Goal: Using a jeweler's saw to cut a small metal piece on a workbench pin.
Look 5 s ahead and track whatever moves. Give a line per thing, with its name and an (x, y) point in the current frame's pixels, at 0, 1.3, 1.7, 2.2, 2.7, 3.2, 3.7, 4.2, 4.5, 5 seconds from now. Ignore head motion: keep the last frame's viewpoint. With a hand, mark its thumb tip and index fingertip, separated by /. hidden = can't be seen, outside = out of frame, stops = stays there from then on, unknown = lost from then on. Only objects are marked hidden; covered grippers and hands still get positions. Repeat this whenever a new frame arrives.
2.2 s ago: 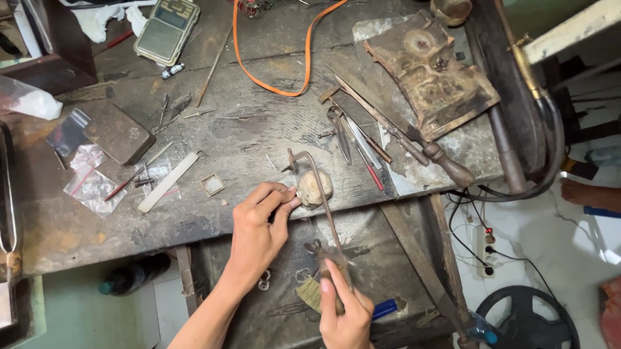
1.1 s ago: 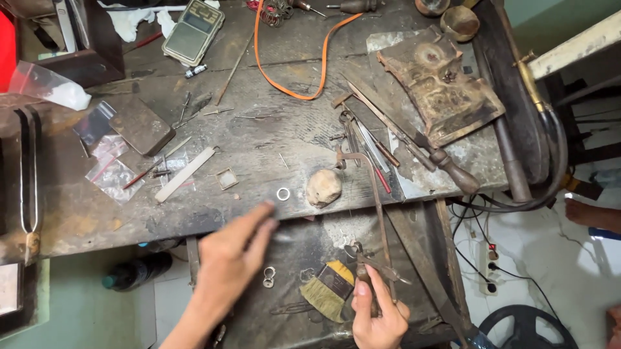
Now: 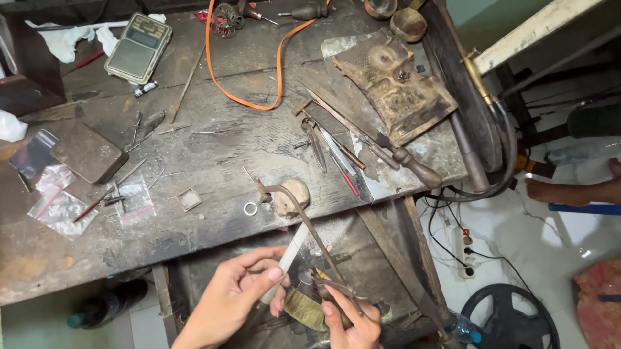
jeweler's saw: (320, 242) (340, 235) (352, 223) (317, 214) (302, 206) (302, 209) (308, 219) (309, 221) (307, 218) (313, 224)
small silver ring: (250, 208) (250, 208) (274, 204) stops
white wax stick: (286, 260) (132, 193) stops
left hand: (280, 272)/(293, 253) (210, 213)/(206, 199) (276, 210)/(277, 198) (271, 210)/(273, 202) (269, 209)/(271, 204) (268, 210)/(271, 205) (267, 209)/(270, 212) stops
right hand: (327, 300)/(327, 288) (339, 301)/(341, 285) (342, 295)/(346, 278) (311, 281)/(314, 257) (300, 272)/(303, 250) (300, 274)/(302, 253) (308, 290)/(309, 265) (308, 290)/(309, 266) (306, 290)/(307, 263) (314, 296)/(313, 270)

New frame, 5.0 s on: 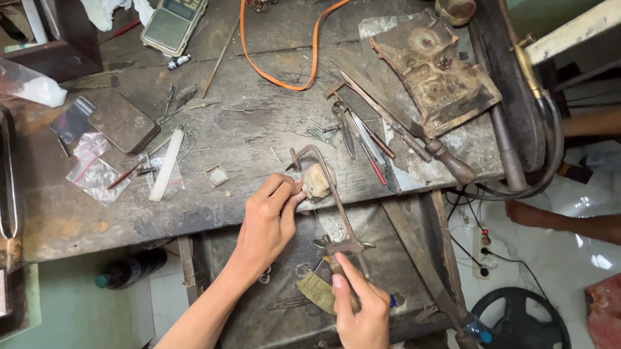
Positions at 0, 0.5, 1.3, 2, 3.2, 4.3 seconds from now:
jeweler's saw: (342, 209) (338, 203) (340, 207) (340, 209) (337, 209) (336, 191)
left hand: (299, 192)/(298, 198) (298, 192)/(295, 202) (298, 191)/(294, 200) (296, 193)/(299, 193) (298, 192)/(297, 199) (301, 191)/(301, 181)
right hand: (338, 280)/(339, 255) (329, 272)/(332, 247) (331, 277)/(334, 253) (333, 280)/(336, 257) (328, 279)/(332, 257) (327, 257)/(332, 235)

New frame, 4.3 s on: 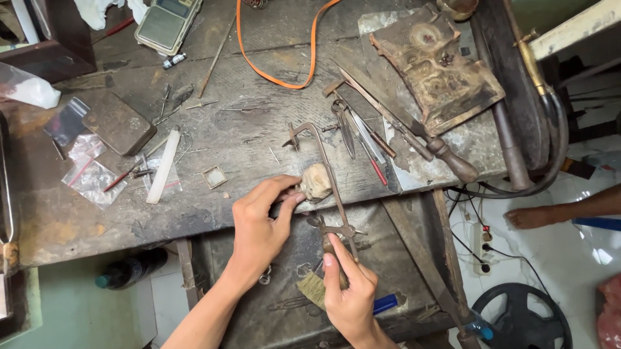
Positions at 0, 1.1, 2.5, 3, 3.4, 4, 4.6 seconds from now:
jeweler's saw: (336, 192) (334, 190) (338, 205) (334, 193) (334, 193) (335, 201) (333, 193)
left hand: (300, 193)/(299, 182) (301, 191)/(300, 182) (297, 193)/(301, 192) (296, 194)/(300, 194) stops
right hand: (327, 259)/(332, 237) (325, 256)/(329, 234) (335, 275)/(337, 250) (332, 262)/(331, 236) (331, 261)/(331, 236) (336, 274)/(338, 247) (331, 261)/(331, 236)

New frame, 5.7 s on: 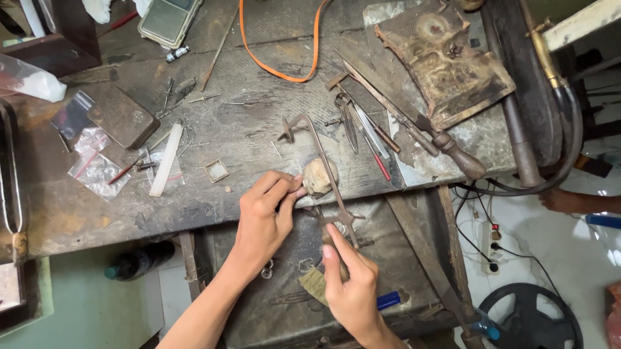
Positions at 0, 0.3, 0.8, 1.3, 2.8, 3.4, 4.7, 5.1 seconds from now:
jeweler's saw: (333, 182) (340, 198) (334, 184) (332, 180) (334, 185) (339, 202) (334, 192) (334, 190)
right hand: (327, 251)/(330, 227) (333, 271)/(336, 245) (328, 255)/(329, 230) (324, 248)/(328, 224) (326, 256)/(330, 230) (330, 275)/(335, 251) (326, 262)/(330, 237) (325, 259)/(329, 234)

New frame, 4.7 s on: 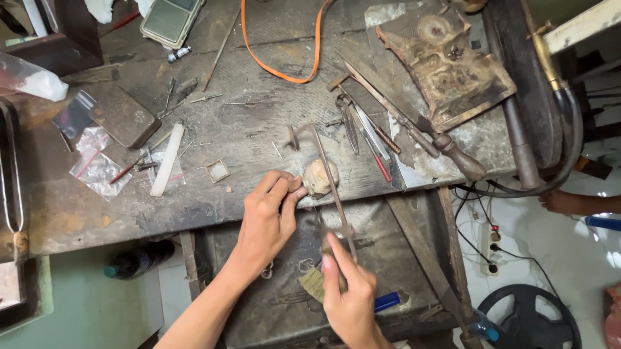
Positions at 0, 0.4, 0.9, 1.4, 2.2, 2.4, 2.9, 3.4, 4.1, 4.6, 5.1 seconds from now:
jeweler's saw: (335, 192) (335, 189) (342, 200) (338, 191) (341, 195) (336, 188) (338, 197) (336, 193) (381, 199) stops
small silver ring: (302, 185) (302, 184) (302, 183) (303, 183) (302, 184) (304, 182) (304, 183) (305, 183) (298, 187) (288, 183) (282, 190)
left hand: (299, 188)/(297, 191) (298, 185)/(296, 191) (299, 185)/(295, 192) (299, 185)/(295, 193) (302, 186)/(299, 183) (302, 185)/(303, 182) (302, 186)/(301, 190) (302, 185)/(303, 188) (299, 189)/(298, 183) (260, 214)/(287, 186) (226, 191)/(222, 168)
right hand: (326, 262)/(330, 237) (325, 259)/(329, 234) (332, 272)/(337, 248) (328, 262)/(332, 239) (333, 266)/(337, 243) (329, 259)/(334, 236) (329, 269)/(335, 245) (325, 263)/(331, 240) (356, 264)/(363, 246) (355, 266)/(364, 247) (352, 269)/(361, 251)

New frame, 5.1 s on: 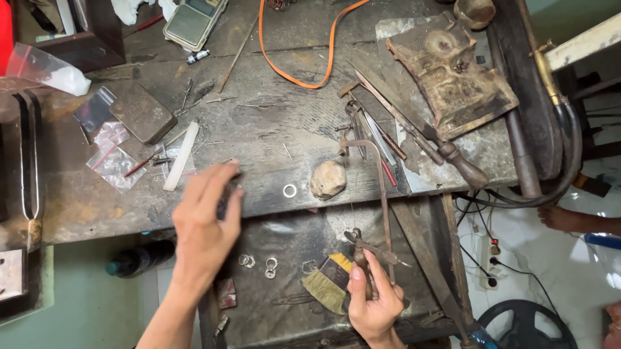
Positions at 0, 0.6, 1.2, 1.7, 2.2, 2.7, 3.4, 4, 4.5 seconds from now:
jeweler's saw: (384, 206) (368, 211) (325, 227) (356, 214) (359, 205) (339, 182) (334, 181) (335, 185) (334, 198)
small silver ring: (289, 191) (289, 191) (289, 191) (289, 191) (309, 188) stops
white wax stick: (181, 156) (244, 177) (270, 210) (187, 156) stops
left hand: (238, 189)/(236, 167) (224, 197)/(230, 178) (258, 212)/(272, 200) (224, 173)/(219, 162) (313, 191)/(315, 182) (309, 186)/(312, 179) (305, 187)/(311, 185) (305, 186)/(311, 186) (303, 185)/(307, 189)
right hand: (356, 271)/(365, 254) (347, 276)/(357, 259) (334, 284)/(343, 267) (344, 279)/(354, 263) (346, 273)/(359, 254) (331, 250)/(338, 229) (327, 245)/(332, 225) (327, 252)/(332, 231) (328, 268)/(333, 246)

